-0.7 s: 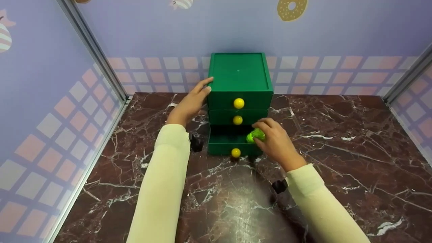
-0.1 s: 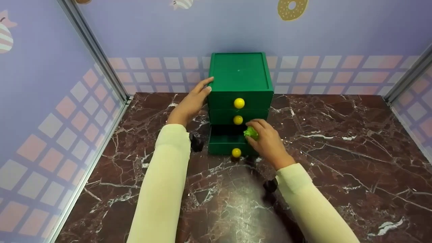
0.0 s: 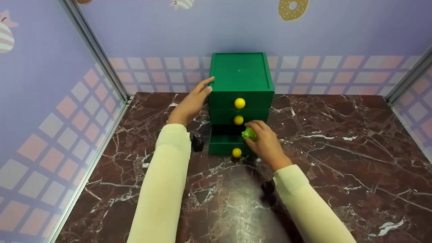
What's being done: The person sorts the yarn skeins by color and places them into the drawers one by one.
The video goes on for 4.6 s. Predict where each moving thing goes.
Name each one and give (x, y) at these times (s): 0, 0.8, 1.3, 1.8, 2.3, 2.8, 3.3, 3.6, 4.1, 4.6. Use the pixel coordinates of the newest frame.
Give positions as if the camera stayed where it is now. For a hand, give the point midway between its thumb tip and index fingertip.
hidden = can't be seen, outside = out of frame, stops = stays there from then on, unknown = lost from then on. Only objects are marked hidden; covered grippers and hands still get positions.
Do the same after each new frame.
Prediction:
bright green yarn skein: (249, 134) (232, 139) (223, 135) (223, 135) (223, 135) (223, 135) (223, 135) (223, 135) (223, 135) hidden
green drawer with yellow knob: (236, 144) (236, 144) (236, 144) (236, 144) (237, 144) (237, 145) (238, 140) (238, 137) (238, 134) (238, 131)
right hand: (242, 129) (237, 134) (235, 139) (233, 147) (232, 152) (232, 150) (235, 145) (234, 141) (234, 136) (234, 133)

